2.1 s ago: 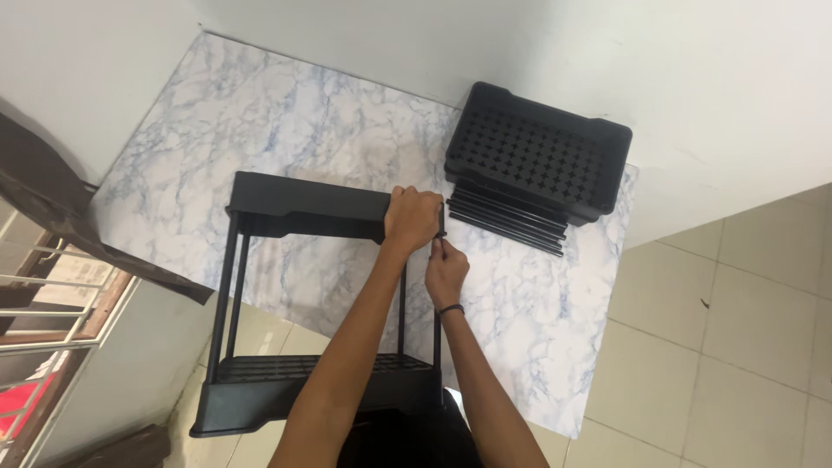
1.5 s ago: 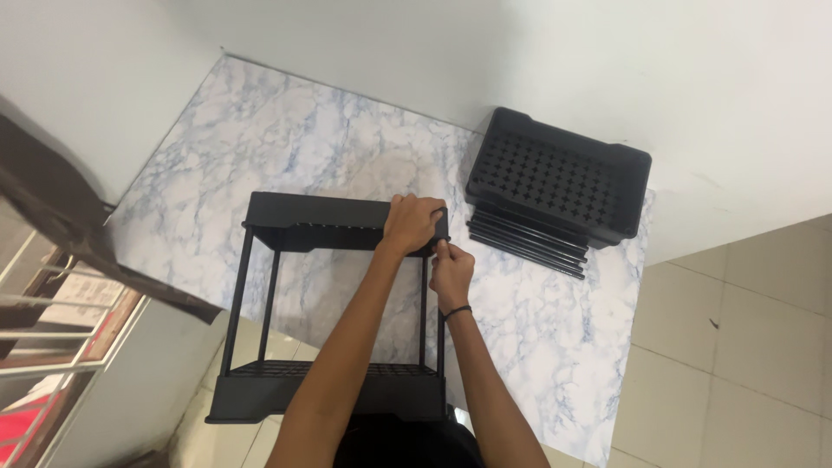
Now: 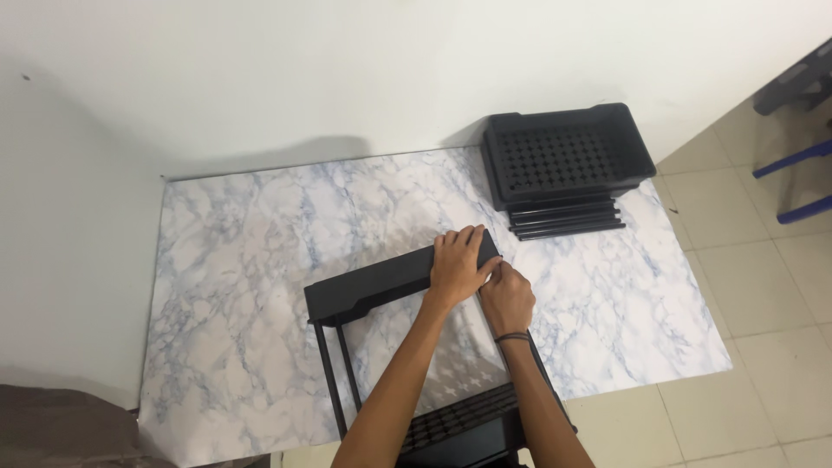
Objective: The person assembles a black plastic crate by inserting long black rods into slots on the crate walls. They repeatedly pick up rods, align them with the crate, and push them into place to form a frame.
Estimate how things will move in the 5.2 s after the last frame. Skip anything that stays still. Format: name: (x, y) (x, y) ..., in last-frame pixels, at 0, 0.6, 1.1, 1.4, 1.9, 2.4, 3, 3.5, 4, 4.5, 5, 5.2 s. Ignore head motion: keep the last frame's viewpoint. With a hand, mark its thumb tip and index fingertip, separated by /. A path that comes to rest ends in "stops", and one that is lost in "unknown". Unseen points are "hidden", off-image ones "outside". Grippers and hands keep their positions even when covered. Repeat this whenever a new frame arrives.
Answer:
black two-tier plastic rack frame: (429, 358) (446, 359) (453, 353) (444, 348) (445, 339) (446, 337) (442, 339) (441, 340) (438, 375) (399, 370) (386, 351) (387, 350)
left hand: (498, 259)/(480, 226) (486, 242)/(464, 214) (481, 237)/(455, 214) (478, 235)/(452, 209) (474, 225)/(450, 203) (455, 220)/(449, 202) (458, 217)/(452, 201) (455, 240)/(440, 209) (439, 281)/(420, 248) (434, 273)/(428, 238) (439, 267)/(437, 230) (441, 259)/(438, 223)
right hand: (496, 265)/(494, 270) (488, 250)/(485, 258) (486, 245)/(485, 251) (480, 241)/(481, 249) (475, 232)/(479, 239) (477, 232)/(479, 239) (489, 227)/(477, 238) (486, 214)/(480, 218) (472, 254)/(466, 255) (465, 277)/(469, 271) (453, 271)/(465, 270) (451, 261)/(463, 261)

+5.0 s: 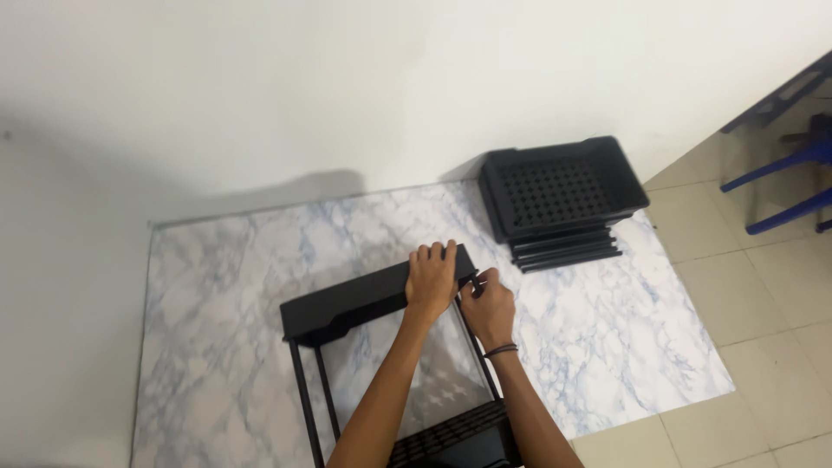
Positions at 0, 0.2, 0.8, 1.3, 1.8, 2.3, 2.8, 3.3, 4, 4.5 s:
black two-tier plastic rack frame: (403, 371) (405, 368) (415, 389) (487, 442) (486, 454) (422, 398) (396, 389) (392, 385) (401, 392) (453, 374)
left hand: (452, 280)/(450, 243) (454, 272)/(451, 236) (433, 284)/(430, 249) (464, 324)/(449, 294) (480, 321)/(454, 297) (445, 287)/(439, 255) (448, 295)/(443, 257) (446, 290)/(449, 251) (425, 282)/(431, 240) (451, 264)/(464, 212)
right hand: (469, 283)/(480, 283) (467, 273)/(479, 273) (463, 287)/(469, 281) (498, 319)/(501, 315) (493, 318)/(497, 324) (469, 275)/(466, 282) (466, 294)/(471, 300) (469, 291)/(464, 303) (475, 297)/(467, 300) (499, 268)/(490, 275)

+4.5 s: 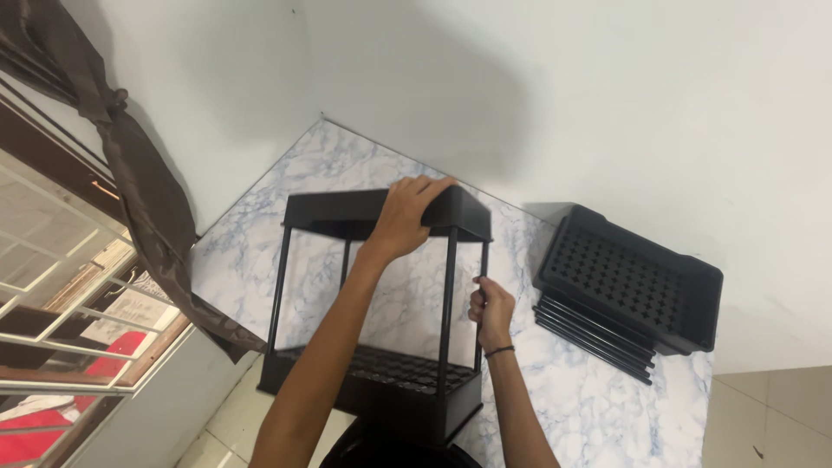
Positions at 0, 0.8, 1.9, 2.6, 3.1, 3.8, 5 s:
black two-tier plastic rack frame: (381, 307) (379, 251) (407, 272) (409, 263) (416, 269) (420, 274) (399, 268)
left hand: (425, 217)/(452, 180) (308, 218)/(276, 174) (370, 192)/(359, 155) (377, 176)/(362, 156) (384, 180)/(363, 154) (386, 192)/(369, 150) (407, 152)/(423, 158)
right hand: (485, 281)/(474, 282) (409, 175)/(416, 173) (396, 183)/(405, 189) (392, 168)/(396, 178) (390, 167)/(395, 179) (396, 180)/(402, 179) (399, 183)/(404, 199)

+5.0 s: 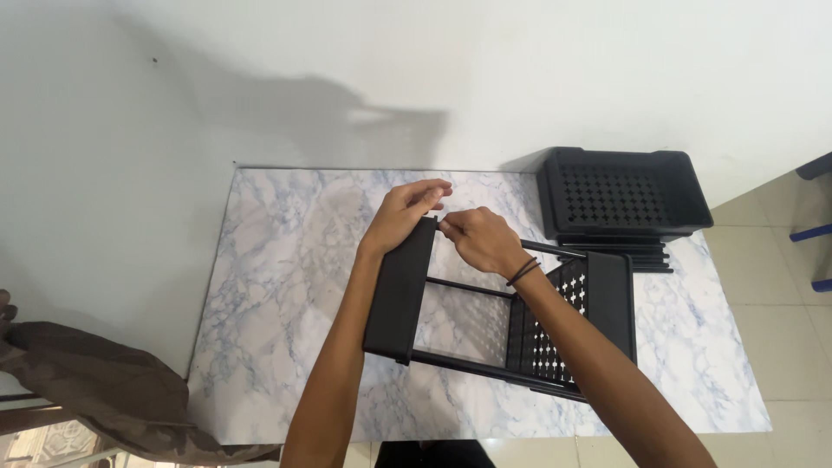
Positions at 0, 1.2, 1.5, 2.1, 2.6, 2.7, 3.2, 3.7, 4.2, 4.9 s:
black two-tier plastic rack frame: (497, 309) (495, 296) (503, 296) (487, 298) (493, 294) (495, 291) (500, 277) (501, 268) (509, 267) (496, 294)
left hand: (437, 190)/(447, 186) (330, 236)/(354, 219) (346, 246)/(364, 223) (415, 271)/(409, 240) (410, 275)/(407, 247) (410, 274)/(407, 247) (471, 293)/(465, 268) (555, 330)/(557, 319) (565, 328)/(557, 326) (350, 298)/(340, 279)
right hand: (445, 225)/(452, 237) (429, 321)/(436, 314) (436, 345)/(435, 333) (419, 346)/(427, 335) (432, 352)/(448, 343) (469, 341)/(477, 333) (646, 286)/(641, 262) (609, 280)/(593, 239) (602, 282)/(593, 252) (499, 349)/(499, 330)

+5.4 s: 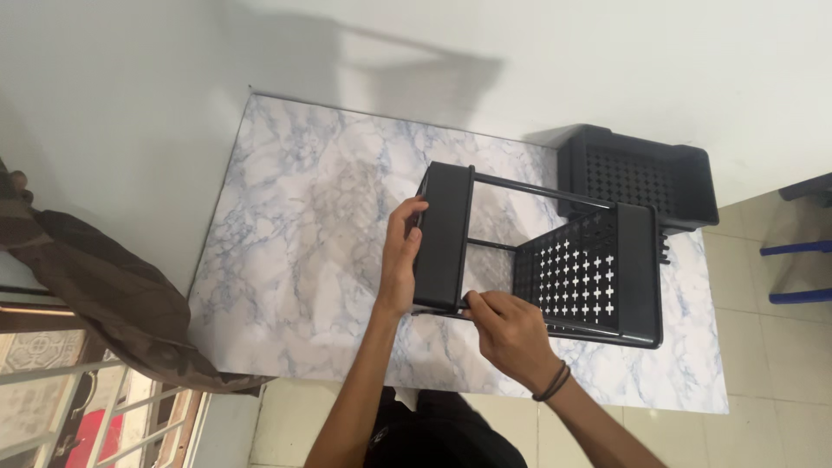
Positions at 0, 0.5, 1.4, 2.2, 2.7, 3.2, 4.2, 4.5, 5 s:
black two-tier plastic rack frame: (533, 257) (545, 259) (522, 261) (453, 212) (454, 211) (463, 215) (457, 216) (460, 225) (497, 246)
left hand: (416, 229)/(425, 204) (443, 238)/(438, 206) (433, 265)/(405, 215) (397, 301)/(355, 268) (350, 223)/(360, 214) (360, 225)/(358, 220) (405, 257)/(347, 237) (415, 276)/(362, 258) (455, 331)/(403, 316)
right hand: (466, 309)/(468, 294) (470, 307)/(480, 317) (463, 208)/(466, 204) (406, 296)/(415, 285) (405, 296)/(408, 284) (414, 292)/(425, 291) (421, 301)/(434, 299) (439, 318)/(446, 313) (479, 371)/(478, 362)

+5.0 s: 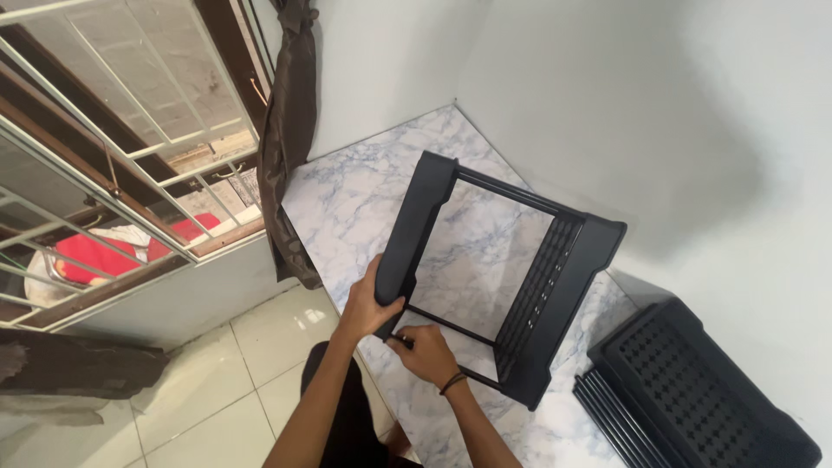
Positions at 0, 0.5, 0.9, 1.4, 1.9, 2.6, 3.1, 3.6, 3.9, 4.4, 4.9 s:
black two-tier plastic rack frame: (487, 276) (508, 287) (514, 307) (527, 300) (544, 313) (554, 298) (554, 287) (555, 293) (557, 305) (558, 282) (552, 291)
left hand: (402, 299)/(382, 253) (416, 330)/(393, 283) (422, 350)/(400, 305) (441, 345)/(416, 303) (432, 347)/(411, 287) (452, 231)/(461, 200) (454, 232)/(468, 205) (464, 238)/(470, 230) (459, 235)/(474, 233) (466, 244)/(481, 225) (466, 245)/(475, 232)
right hand: (389, 343)/(395, 342) (426, 348)/(428, 348) (546, 365)/(547, 358) (569, 380)/(572, 370) (543, 387)/(543, 377) (484, 323)/(487, 319) (482, 313)/(483, 311) (488, 317)/(494, 305) (490, 328)/(496, 320) (482, 319)/(486, 318) (472, 312)/(482, 309)

